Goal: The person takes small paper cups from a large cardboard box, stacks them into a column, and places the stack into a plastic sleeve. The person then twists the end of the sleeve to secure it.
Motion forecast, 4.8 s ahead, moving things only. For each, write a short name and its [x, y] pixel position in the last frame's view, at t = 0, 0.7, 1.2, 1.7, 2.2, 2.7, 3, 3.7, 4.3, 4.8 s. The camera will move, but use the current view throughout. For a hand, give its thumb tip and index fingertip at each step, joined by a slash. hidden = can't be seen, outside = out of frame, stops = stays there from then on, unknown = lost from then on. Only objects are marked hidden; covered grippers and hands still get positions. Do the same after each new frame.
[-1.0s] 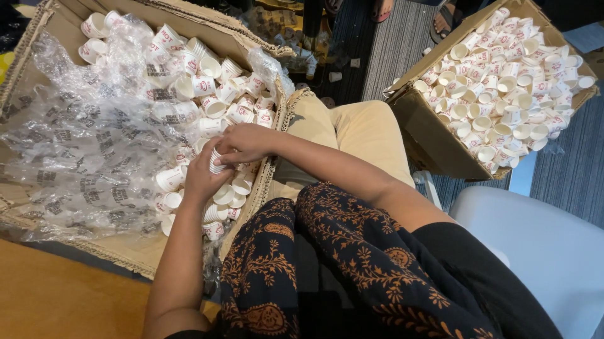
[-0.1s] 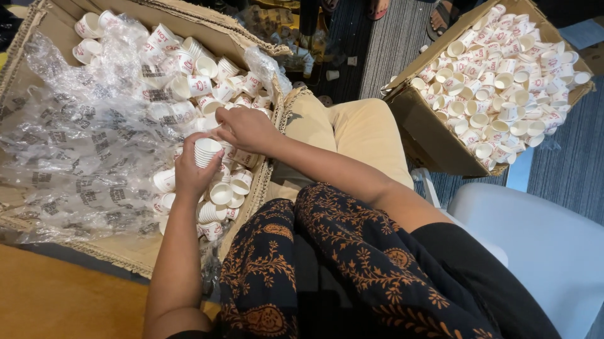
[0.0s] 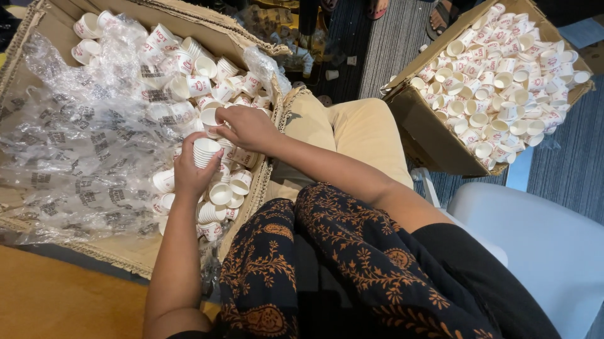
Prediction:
stack of white paper cups: [205, 153] [212, 152] [218, 159] [219, 160] [216, 153] [216, 157] [216, 162] [212, 156] stops
small white paper cup: hidden hidden [235, 114] [235, 114] [237, 113] [217, 120] [217, 154] hidden hidden hidden
small white paper cup: hidden hidden hidden hidden hidden hidden hidden [239, 129] [224, 137] hidden
left hand: [221, 153]/[204, 135] [226, 154]/[210, 134] [234, 163]/[218, 141] [234, 164]/[208, 128] [224, 157]/[209, 140] [231, 160]/[214, 134] [229, 160]/[204, 127] [220, 157]/[210, 142] stops
right hand: [212, 131]/[222, 122] [236, 141]/[230, 133] [247, 145]/[247, 141] [222, 144]/[216, 138] [245, 145]/[240, 128] [226, 126]/[212, 115] [224, 158]/[199, 149] [245, 128]/[246, 126] [239, 149]/[235, 138] [225, 127]/[218, 101]

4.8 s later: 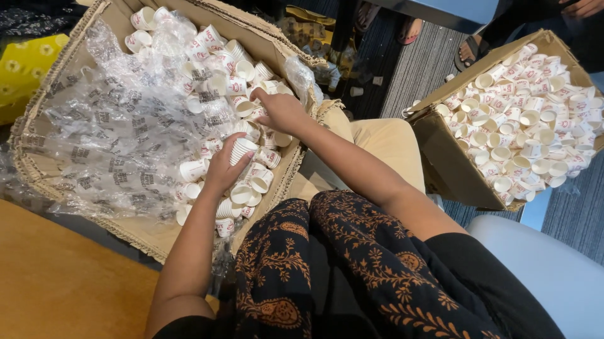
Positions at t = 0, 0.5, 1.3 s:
small white paper cup: [257, 110] [247, 132] hidden
right hand: [257, 123]/[253, 98] [255, 141]/[235, 119] [279, 131]/[278, 128]

